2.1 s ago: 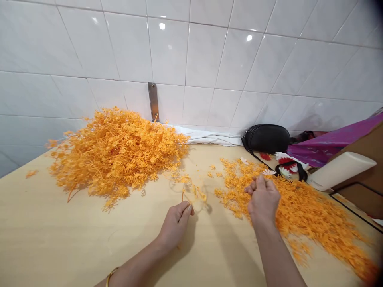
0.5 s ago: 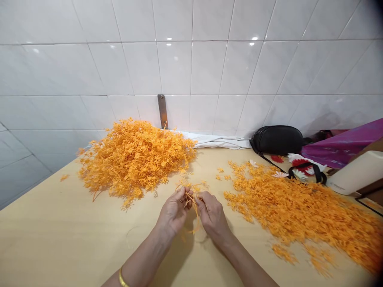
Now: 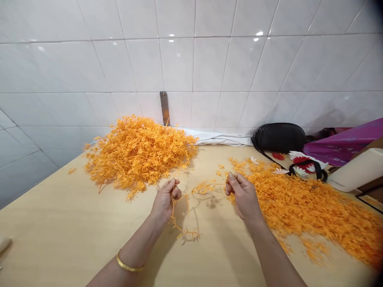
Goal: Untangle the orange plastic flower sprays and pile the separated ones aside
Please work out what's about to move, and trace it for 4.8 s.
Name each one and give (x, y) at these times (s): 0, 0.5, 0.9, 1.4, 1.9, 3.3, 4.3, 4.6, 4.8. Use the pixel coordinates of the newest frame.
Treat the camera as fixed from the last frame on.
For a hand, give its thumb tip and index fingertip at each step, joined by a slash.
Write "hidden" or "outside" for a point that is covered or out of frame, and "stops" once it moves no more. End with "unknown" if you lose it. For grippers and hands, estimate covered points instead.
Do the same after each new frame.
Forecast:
sparse orange plastic flower spray: (186, 209) (198, 224) (195, 227) (188, 217) (183, 190) (185, 194) (183, 202) stops
left hand: (175, 178)/(176, 184) (188, 206)/(184, 217) (183, 205)/(181, 209) (168, 198)/(161, 195) (192, 202)/(202, 188) (181, 177)/(184, 179) (181, 185)/(179, 183) (184, 182)/(180, 185) (185, 182)/(183, 183)
right hand: (232, 175)/(232, 185) (244, 242)/(235, 242) (248, 230)/(248, 233) (212, 211)/(211, 217) (201, 193)/(197, 189) (198, 179)/(201, 190) (200, 189)/(198, 188) (201, 185)/(203, 188) (199, 187)/(197, 184)

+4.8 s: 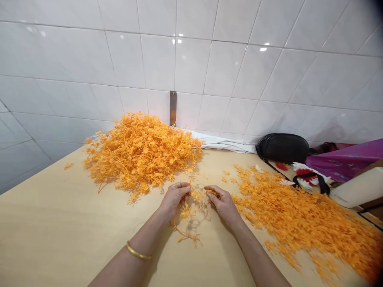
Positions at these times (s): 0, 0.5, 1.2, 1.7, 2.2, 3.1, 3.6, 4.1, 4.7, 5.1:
sparse orange plastic flower spray: (189, 210) (191, 214) (194, 214) (191, 210) (197, 215) (195, 218) (191, 215) (195, 214) (193, 214) (191, 215)
left hand: (193, 187)/(190, 187) (193, 188)/(188, 188) (194, 186)/(190, 191) (189, 184)/(187, 189) (201, 191)/(199, 198) (199, 190)/(197, 196) (189, 184)/(186, 191) (195, 188)/(195, 196) (202, 190)/(201, 199) (194, 185)/(193, 193)
right hand: (207, 193)/(204, 189) (209, 192)/(209, 197) (256, 180)/(256, 186) (207, 194)/(206, 197) (207, 189)/(203, 187) (210, 188)/(208, 194) (225, 185)/(222, 185) unknown

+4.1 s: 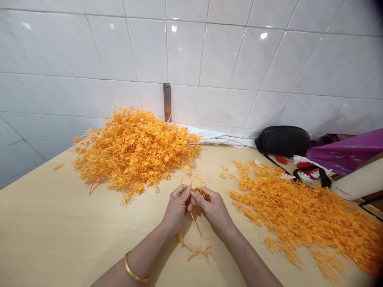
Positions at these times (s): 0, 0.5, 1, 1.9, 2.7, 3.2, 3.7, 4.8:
sparse orange plastic flower spray: (191, 214) (189, 213) (187, 214) (184, 214) (183, 237) (175, 212) (176, 215) (177, 220)
left hand: (191, 186)/(191, 194) (198, 188)/(197, 197) (190, 183)/(189, 191) (186, 182)/(183, 189) (191, 193)/(196, 182) (199, 197)/(202, 198) (200, 200)/(195, 209) (205, 205)/(210, 202)

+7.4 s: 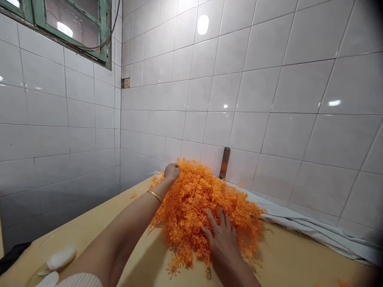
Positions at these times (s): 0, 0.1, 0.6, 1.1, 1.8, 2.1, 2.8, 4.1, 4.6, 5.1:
full orange plastic flower spray: hidden (179, 156) (218, 196) (218, 209) (226, 218) (254, 225) (255, 224) (224, 206) (244, 252) hidden
right hand: (207, 227)/(207, 210) (209, 229)/(209, 214) (225, 207)/(221, 215) (221, 202)/(224, 209) (225, 223)/(233, 235) (257, 224)/(272, 243) (261, 226)/(264, 233) (228, 210)/(229, 221) (260, 268)/(265, 285) unknown

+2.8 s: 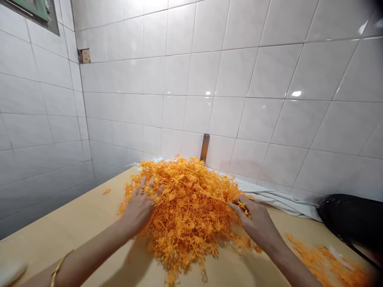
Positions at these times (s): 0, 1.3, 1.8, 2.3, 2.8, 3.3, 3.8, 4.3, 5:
full orange plastic flower spray: (227, 203) (199, 191) (215, 232) outside outside outside hidden outside outside
left hand: (150, 209)/(165, 193) (195, 211)/(198, 191) (184, 188)/(180, 175) (184, 187)/(178, 173) (211, 274)/(204, 275) outside outside outside/(257, 284) outside
right hand: (232, 204)/(234, 210) (203, 194)/(204, 205) (228, 244)/(232, 256) outside outside outside unknown

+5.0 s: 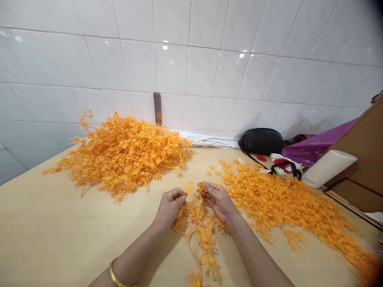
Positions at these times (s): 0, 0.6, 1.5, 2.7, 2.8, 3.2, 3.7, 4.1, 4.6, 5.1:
left hand: (189, 195)/(187, 200) (195, 201)/(190, 208) (195, 199)/(193, 207) (188, 190)/(185, 197) (186, 189)/(184, 196) (190, 192)/(184, 200) (187, 191)/(183, 199) (186, 189)/(184, 196) (184, 189)/(182, 197) (182, 189)/(182, 191)
right hand: (205, 185)/(201, 186) (221, 177)/(220, 183) (200, 184)/(204, 192) (223, 176)/(227, 179) (217, 179)/(218, 178) (197, 188)/(201, 197) (237, 174)/(235, 181) (189, 197)/(189, 192) (238, 176)/(241, 175) (195, 192)/(197, 198)

